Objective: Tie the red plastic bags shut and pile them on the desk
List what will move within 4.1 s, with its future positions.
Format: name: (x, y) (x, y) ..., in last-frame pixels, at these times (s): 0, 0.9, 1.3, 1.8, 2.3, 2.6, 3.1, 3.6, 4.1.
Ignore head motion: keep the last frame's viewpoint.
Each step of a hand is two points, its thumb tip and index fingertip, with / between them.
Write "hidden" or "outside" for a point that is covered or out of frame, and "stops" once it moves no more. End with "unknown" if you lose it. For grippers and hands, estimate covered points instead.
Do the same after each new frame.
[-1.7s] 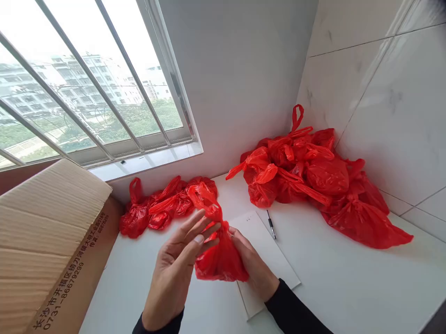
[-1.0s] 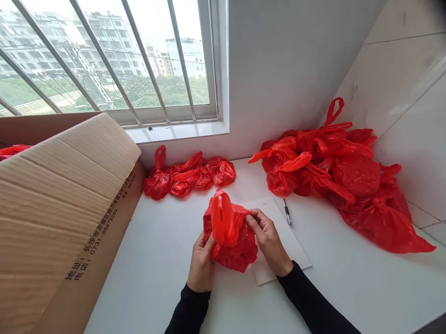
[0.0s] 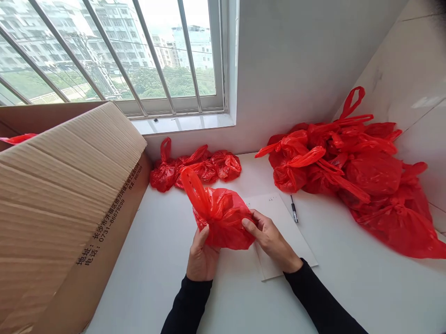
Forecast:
knotted red plastic bag: (224, 220) (231, 230) (238, 230) (231, 225) (226, 226) (232, 222) (225, 219) (222, 215) (222, 215)
left hand: (207, 222)/(211, 210) (223, 228)/(226, 226) (230, 233)/(228, 216) (220, 224)/(225, 219) (221, 225)/(224, 221) (231, 231)/(231, 213) (225, 227)/(222, 215) (223, 226)/(220, 209) (236, 236)/(229, 215)
right hand: (246, 217)/(237, 216) (248, 222)/(236, 215) (252, 212)/(241, 210) (246, 219)/(239, 210) (244, 220)/(241, 221) (253, 211)/(248, 212) (246, 217)/(241, 221) (240, 224)/(240, 220) (245, 219)/(245, 228)

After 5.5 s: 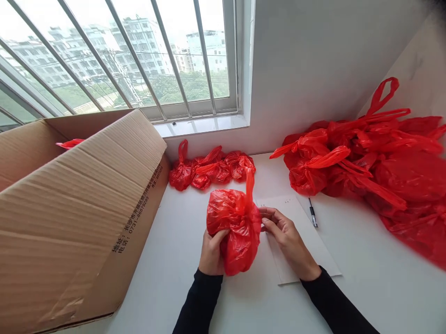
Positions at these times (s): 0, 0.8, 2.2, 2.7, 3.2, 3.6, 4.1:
knotted red plastic bag: (233, 227) (179, 209) (173, 208) stops
black and clear pen: (313, 213) (313, 213) (313, 213) (313, 213) (313, 213) (313, 213) (317, 204)
left hand: (229, 226)/(226, 221) (189, 221)/(162, 212) (204, 227)/(206, 218) (208, 231)/(213, 224) (209, 233)/(215, 225) (211, 233)/(216, 226) (218, 230)/(220, 223)

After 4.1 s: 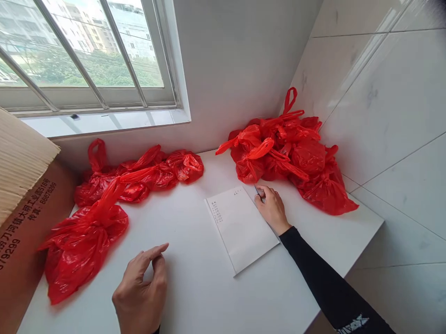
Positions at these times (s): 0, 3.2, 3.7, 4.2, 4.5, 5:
knotted red plastic bag: (250, 167) (173, 264) (172, 268) (181, 260) (180, 258) (169, 260)
right hand: (259, 195)/(256, 188) (193, 247)/(192, 248) (190, 255)/(194, 259) (197, 242)/(196, 247) (191, 250)/(191, 243) (184, 262)/(185, 250)

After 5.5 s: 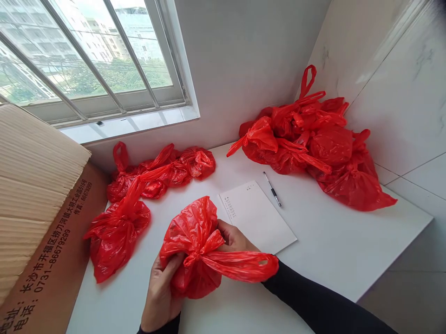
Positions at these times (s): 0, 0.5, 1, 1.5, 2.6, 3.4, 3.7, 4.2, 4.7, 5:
knotted red plastic bag: (192, 248) (191, 249) (211, 242) (197, 240) (193, 249) (184, 238) (184, 240) (187, 237) (188, 241) (187, 242)
left hand: (182, 253)/(181, 240) (190, 252)/(185, 242) (203, 259)/(201, 239) (192, 254)/(184, 234) (172, 248)/(174, 232) (183, 254)/(175, 240) (185, 250)/(184, 241) (189, 252)/(186, 243) (192, 256)/(187, 244) (183, 251)/(182, 239)
right hand: (204, 248)/(204, 239) (203, 245)/(207, 242) (220, 218)/(213, 225) (207, 240)/(205, 239) (206, 249)/(203, 238) (205, 248)/(202, 231) (204, 243)/(200, 239) (208, 238)/(200, 227) (201, 260)/(201, 240) (201, 256)/(200, 245)

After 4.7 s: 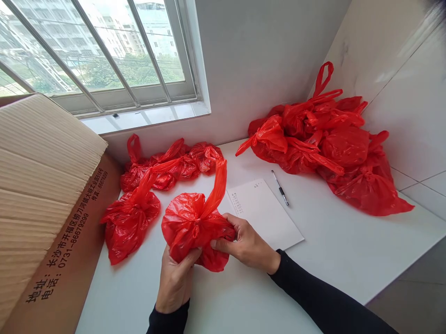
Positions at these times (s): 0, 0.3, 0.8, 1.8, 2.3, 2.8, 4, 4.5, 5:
knotted red plastic bag: (197, 231) (196, 232) (188, 236) (156, 202) (162, 215) stops
knotted red plastic bag: (270, 139) (270, 139) (270, 139) (270, 139) (270, 139) (270, 139) (216, 221) (212, 220) (217, 219)
left hand: (201, 245)/(195, 234) (193, 239)/(191, 229) (184, 237)/(178, 229) (172, 214)/(162, 201) (199, 228)/(196, 212) (193, 227)/(188, 213) (198, 229)/(199, 214) (198, 228)/(202, 215) (197, 232)/(201, 220)
right hand: (210, 249)/(210, 230) (210, 245)/(209, 235) (212, 243)/(207, 219) (224, 221)/(220, 223) unknown

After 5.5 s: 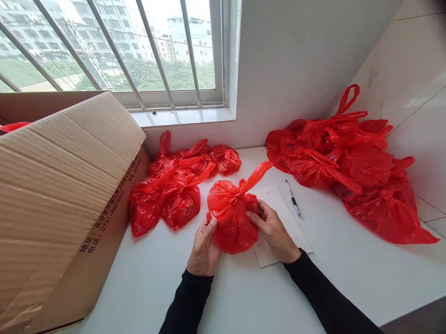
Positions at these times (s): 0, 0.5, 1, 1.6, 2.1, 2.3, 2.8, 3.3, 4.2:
knotted red plastic bag: (233, 216) (237, 234) (234, 234) (237, 241) (235, 239) (236, 237) (235, 237) (236, 240) (238, 225)
left hand: (214, 218)/(219, 208) (227, 221)/(229, 213) (206, 221)/(216, 220) (221, 223)/(221, 216) (229, 228)/(226, 217) (226, 226)/(227, 216) (230, 225)/(226, 217) (226, 224)/(226, 218) (221, 224)/(227, 214)
right hand: (248, 211)/(245, 204) (248, 218)/(244, 214) (242, 222)/(237, 212) (238, 225)/(242, 232) (236, 230)/(234, 214) (238, 224)/(239, 224) (240, 221)/(234, 215) (240, 223)/(238, 222) (249, 213)/(246, 199)

